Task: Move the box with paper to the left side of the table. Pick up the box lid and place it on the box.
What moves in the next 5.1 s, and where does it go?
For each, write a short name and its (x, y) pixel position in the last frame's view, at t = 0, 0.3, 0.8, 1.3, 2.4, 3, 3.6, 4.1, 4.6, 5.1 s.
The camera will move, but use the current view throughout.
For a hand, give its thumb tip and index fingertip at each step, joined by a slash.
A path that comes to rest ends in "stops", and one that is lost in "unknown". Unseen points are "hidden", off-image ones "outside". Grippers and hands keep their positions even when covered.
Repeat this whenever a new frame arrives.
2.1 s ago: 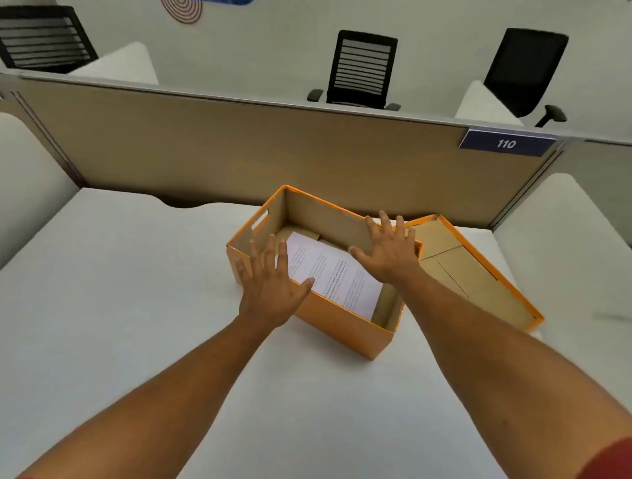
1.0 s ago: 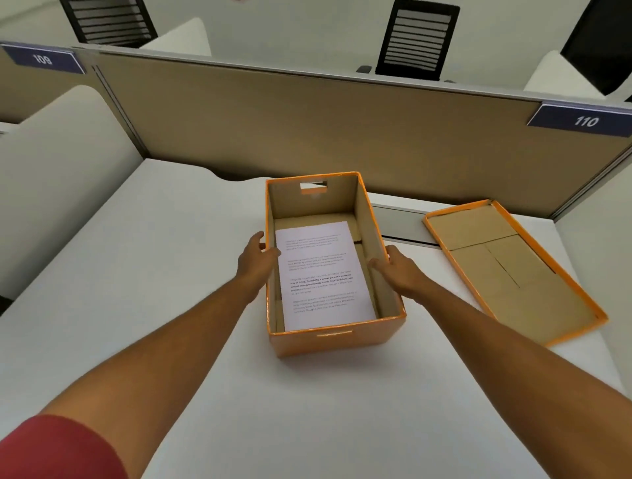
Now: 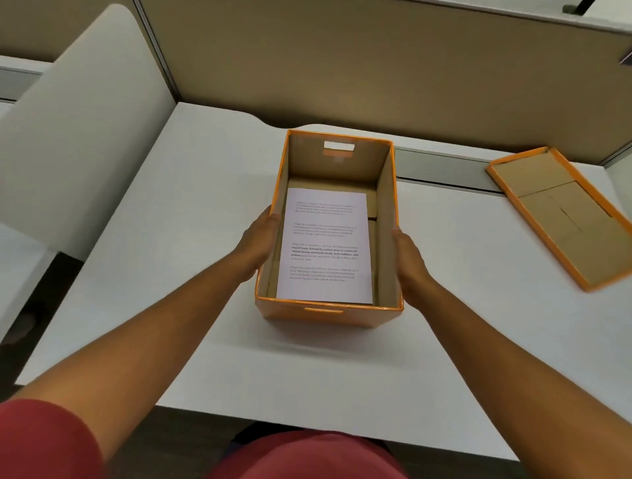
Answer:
orange cardboard box with paper: (332, 229) (328, 248) (329, 255) (330, 261) (312, 267) stops
orange box lid: (567, 214) (567, 214) (567, 214) (567, 214) (567, 214) (531, 233) (513, 245) (511, 187) (473, 184) (402, 200)
left hand: (279, 207)/(283, 205) (266, 220)/(273, 227) (271, 206)/(277, 210) (270, 210)/(275, 213) (518, 274)/(499, 259) (517, 255)/(490, 244) (517, 240)/(497, 239) outside/(592, 199) (527, 212)/(511, 185) (398, 201)/(364, 188)
right hand: (394, 227)/(382, 234) (395, 245)/(385, 252) (393, 228)/(385, 240) (396, 235)/(384, 248) (553, 277)/(558, 258) (554, 260)/(553, 245) (587, 258)/(584, 255) (602, 226)/(607, 221) (560, 255)/(549, 226) (494, 227)/(507, 210)

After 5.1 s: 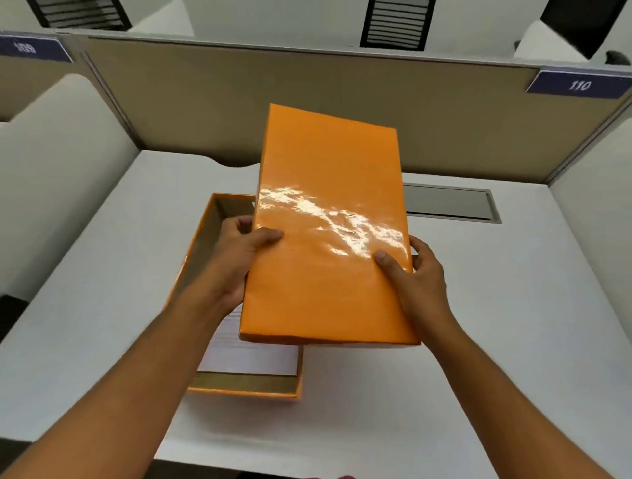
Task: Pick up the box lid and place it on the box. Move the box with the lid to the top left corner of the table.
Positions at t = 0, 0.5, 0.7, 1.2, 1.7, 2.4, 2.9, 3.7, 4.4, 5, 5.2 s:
orange box lid: (331, 227) (247, 252) (243, 266) (246, 273) (247, 285) (259, 288) (260, 292) (250, 285) (235, 288) (232, 291) (219, 281)
left hand: (282, 230)/(261, 220) (171, 258)/(160, 244) (165, 281)/(157, 265) (175, 290)/(165, 274) (180, 293)/(172, 278) (200, 187)/(202, 182) (209, 190)/(212, 184) (231, 226)/(222, 198) (198, 304)/(183, 269) (173, 316)/(168, 298) (168, 313)/(164, 290)
right hand: (381, 249)/(403, 233) (272, 281)/(312, 261) (266, 300)/(306, 279) (270, 306)/(315, 284) (278, 312)/(310, 294) (314, 205)/(319, 207) (320, 203)/(319, 210) (261, 224)/(284, 201) (263, 313)/(284, 283) (253, 349)/(304, 314) (234, 341)/(291, 302)

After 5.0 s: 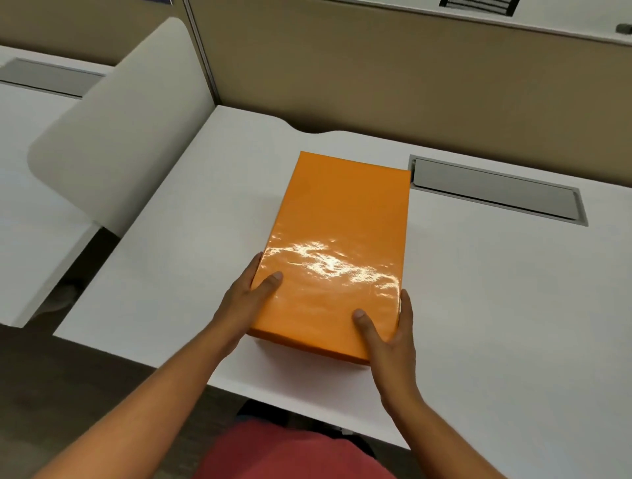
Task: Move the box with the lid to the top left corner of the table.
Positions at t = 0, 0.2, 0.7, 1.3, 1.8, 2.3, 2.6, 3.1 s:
orange cardboard box with paper: hidden hidden (214, 192) (188, 160) (193, 136) (197, 133) (200, 131) (203, 134)
orange box lid: (336, 252) (324, 241) (224, 170) (199, 142) (201, 116) (203, 116) (205, 113) (203, 107)
left hand: (279, 267)/(272, 250) (280, 264)/(266, 243) (184, 189)/(179, 173) (167, 164)/(164, 150) (175, 141)/(161, 113) (196, 135)/(196, 115) (199, 129)/(198, 110) (206, 120)/(200, 94)
right hand: (357, 309)/(400, 285) (340, 299)/(387, 271) (235, 218)/(287, 204) (205, 183)/(256, 172) (208, 157)/(233, 128) (207, 136)/(228, 117) (210, 131)/(229, 113) (215, 124)/(234, 97)

